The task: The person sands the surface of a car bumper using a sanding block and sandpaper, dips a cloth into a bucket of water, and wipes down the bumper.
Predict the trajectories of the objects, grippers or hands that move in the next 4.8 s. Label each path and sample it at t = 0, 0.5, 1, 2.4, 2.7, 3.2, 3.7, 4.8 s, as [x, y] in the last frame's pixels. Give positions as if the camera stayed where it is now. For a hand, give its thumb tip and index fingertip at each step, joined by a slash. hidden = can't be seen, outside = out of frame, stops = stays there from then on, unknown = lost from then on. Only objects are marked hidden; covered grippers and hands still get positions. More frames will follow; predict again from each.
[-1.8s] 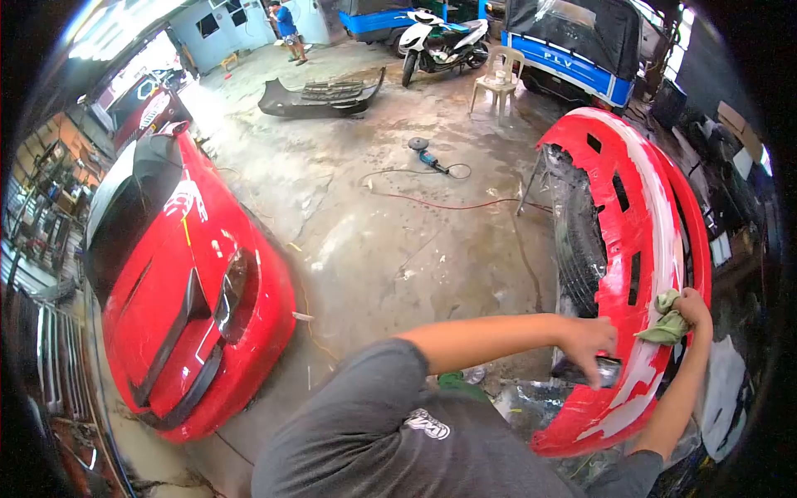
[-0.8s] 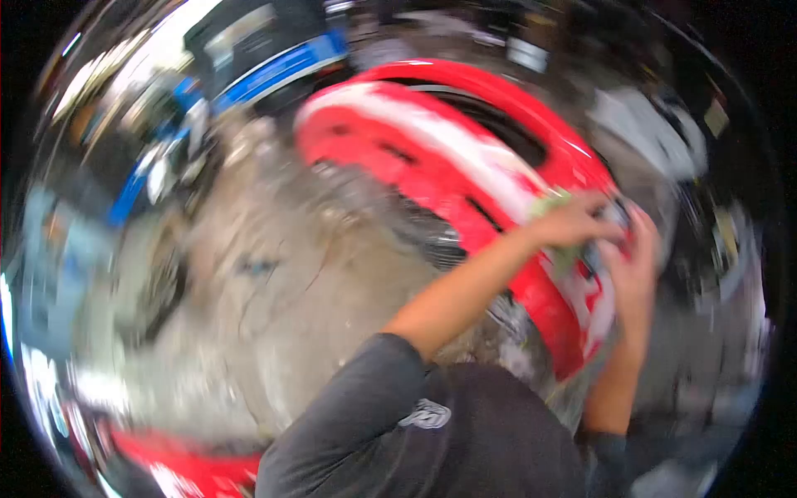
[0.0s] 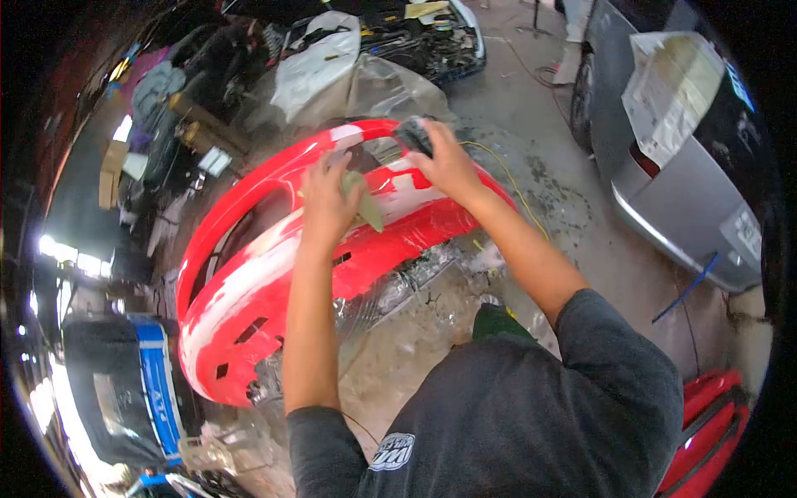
light green cloth: [360, 198] [382, 190] [391, 177] [381, 174] [382, 174] [384, 182] [387, 183] [307, 205]
dark sanding block with sandpaper: [415, 136] [421, 162] [469, 160] [423, 186] [412, 187] [451, 163] [423, 166] [457, 163]
left hand: [363, 185]/[346, 161] [392, 198]/[389, 173] [401, 182]/[403, 159] [379, 189]/[390, 165] [380, 185]/[390, 161] [385, 193]/[391, 168] [385, 189]/[393, 166] [327, 173]/[303, 171]
right hand: [413, 155]/[424, 121] [427, 173]/[423, 157] [467, 168]/[471, 153] [410, 201]/[424, 184] [399, 204]/[410, 184] [450, 173]/[453, 159] [422, 180]/[422, 161] [467, 178]/[455, 154]

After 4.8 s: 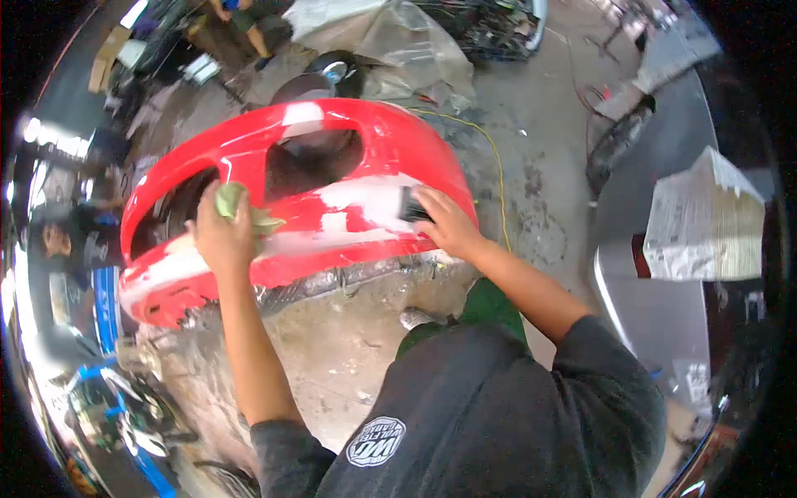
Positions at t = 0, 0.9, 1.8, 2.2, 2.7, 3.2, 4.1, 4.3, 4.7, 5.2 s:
light green cloth: [234, 203] [225, 207] [228, 204] [235, 209] [235, 207] [231, 204] [249, 200] [245, 198] [295, 158] [239, 183]
dark sanding block with sandpaper: [415, 205] [386, 202] [397, 197] [382, 220] [414, 202] [395, 190] [302, 194] [303, 203] [374, 195] [346, 197]
left hand: [246, 195]/[223, 184] [228, 207]/[218, 193] [227, 194]/[212, 199] [227, 196]/[218, 196] [227, 195]/[219, 197] [228, 193]/[220, 199] [282, 199]/[236, 191] [267, 195]/[242, 193] [310, 165]/[277, 151] [251, 179]/[224, 182]
right hand: [419, 228]/[417, 193] [408, 217]/[388, 200] [412, 208]/[391, 198] [401, 229]/[383, 222] [417, 213]/[401, 197] [402, 208]/[382, 193] [322, 219]/[292, 200] [328, 219]/[298, 204] [394, 206]/[369, 198] [373, 208]/[345, 204]

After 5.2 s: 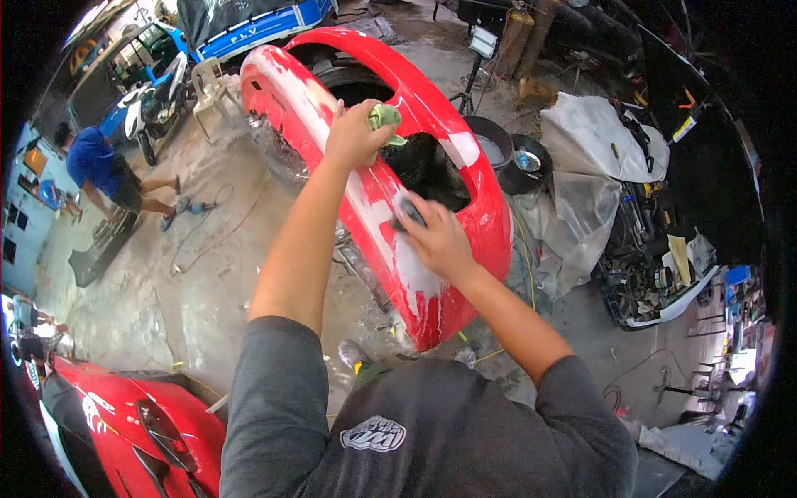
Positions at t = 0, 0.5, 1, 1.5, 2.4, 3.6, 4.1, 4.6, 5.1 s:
light green cloth: [385, 120] [384, 121] [383, 118] [384, 121] [385, 122] [384, 122] [383, 123] [381, 121] [400, 192]
dark sanding block with sandpaper: [407, 212] [395, 172] [395, 180] [403, 203] [422, 213] [396, 185] [411, 206] [419, 222] [436, 256]
left hand: [392, 128]/[381, 107] [389, 126]/[376, 106] [389, 126]/[377, 106] [389, 125]/[380, 109] [390, 129]/[380, 111] [390, 128]/[380, 110] [389, 130]/[378, 110] [386, 131]/[372, 108] [416, 210]/[405, 177]
right hand: [408, 239]/[401, 213] [400, 203]/[388, 178] [389, 209]/[386, 180] [402, 228]/[403, 201] [422, 239]/[415, 215] [395, 206]/[395, 179] [412, 230]/[412, 204] [420, 241]/[420, 216] [430, 271]/[436, 244]

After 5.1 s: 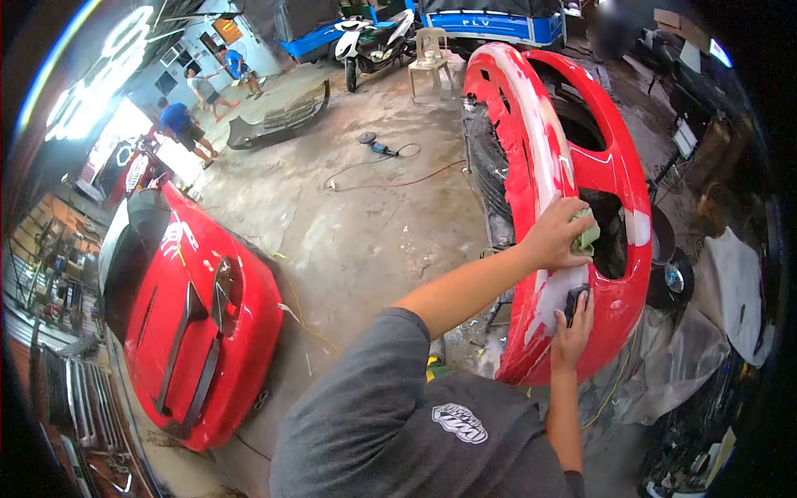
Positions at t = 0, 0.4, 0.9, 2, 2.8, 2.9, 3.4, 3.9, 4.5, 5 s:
light green cloth: [584, 232] [602, 254] [595, 172] [595, 173] [593, 174] [594, 173] [589, 171] [592, 173] stops
dark sanding block with sandpaper: [577, 303] [576, 309] [580, 290] [582, 222] [587, 271] [588, 230] [592, 262] [593, 250] [583, 290] [580, 319]
left hand: [587, 254]/[594, 221] [596, 267]/[605, 249] [600, 183]/[594, 162] [600, 189]/[595, 176] [598, 183]/[596, 161] stops
right hand: [565, 312]/[582, 292] [566, 317]/[583, 296] [574, 294]/[587, 271] [577, 237]/[582, 213] [574, 287]/[585, 266] [575, 256]/[585, 234] [578, 284]/[590, 264] [578, 268]/[586, 245] [569, 309]/[580, 293] [567, 325]/[577, 308]

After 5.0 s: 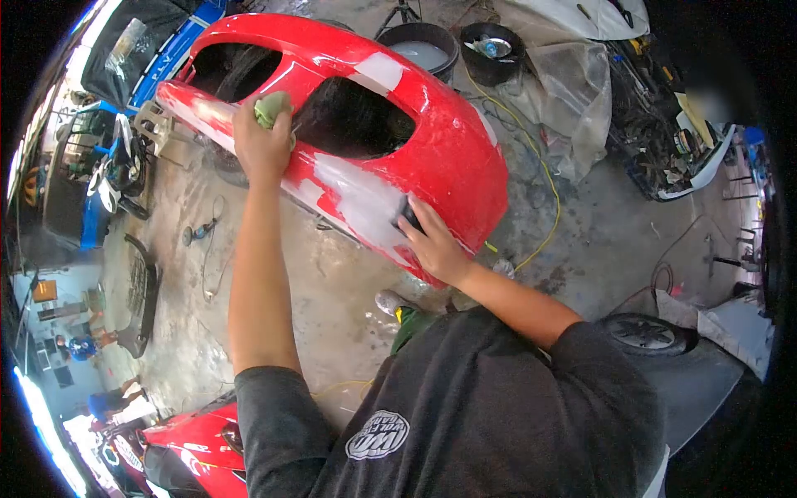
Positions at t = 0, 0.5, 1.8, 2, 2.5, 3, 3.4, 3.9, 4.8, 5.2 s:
light green cloth: [271, 110] [272, 109] [545, 120] [451, 20] [437, 25] [421, 32] [334, 113] [323, 149] [323, 156] [280, 127]
dark sanding block with sandpaper: [410, 215] [391, 197] [615, 302] [619, 289] [628, 254] [634, 216] [615, 272] [477, 221] [393, 186] [402, 198]
left hand: [282, 110]/[263, 98] [286, 111]/[266, 97] [540, 126]/[543, 106] [456, 27]/[439, 19] [415, 90]/[409, 91] [425, 36]/[411, 19] [348, 114]/[321, 92] [333, 169]/[309, 132] [335, 168]/[306, 144] [287, 126]/[257, 117]
right hand: [405, 233]/[393, 213] [391, 224]/[379, 201] [614, 305]/[615, 298] [624, 287]/[626, 281] [628, 256]/[628, 253] [628, 213]/[628, 206] [608, 264]/[610, 261] [479, 235]/[471, 200] [395, 198]/[397, 172] [399, 207]/[402, 188]

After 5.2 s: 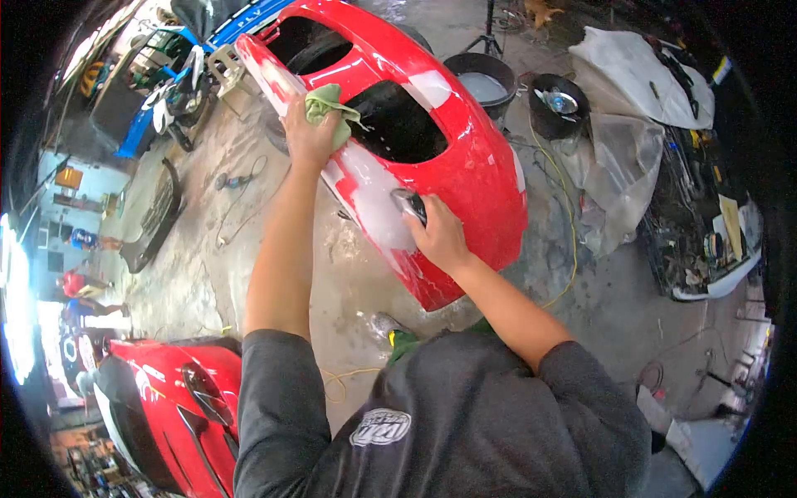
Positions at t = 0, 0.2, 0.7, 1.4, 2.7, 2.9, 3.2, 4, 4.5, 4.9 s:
light green cloth: [327, 110] [332, 113] [333, 112] [335, 113] [322, 104] [318, 98] stops
dark sanding block with sandpaper: [411, 205] [379, 150] [396, 191] [388, 182] [380, 146] [403, 208] [390, 182] [388, 177] [383, 173] [366, 160]
left hand: [334, 111]/[311, 95] [339, 118]/[311, 98] [342, 116]/[312, 100] [343, 115]/[313, 99] [328, 102]/[312, 86] [322, 94]/[309, 85] stops
right hand: [406, 213]/[415, 197] [377, 160]/[391, 154] [391, 199]/[402, 188] [382, 188]/[394, 179] [380, 158]/[396, 152] [400, 217]/[411, 209] [388, 192]/[400, 182] [378, 175]/[389, 166] [379, 183]/[393, 178] [362, 167]/[379, 162]

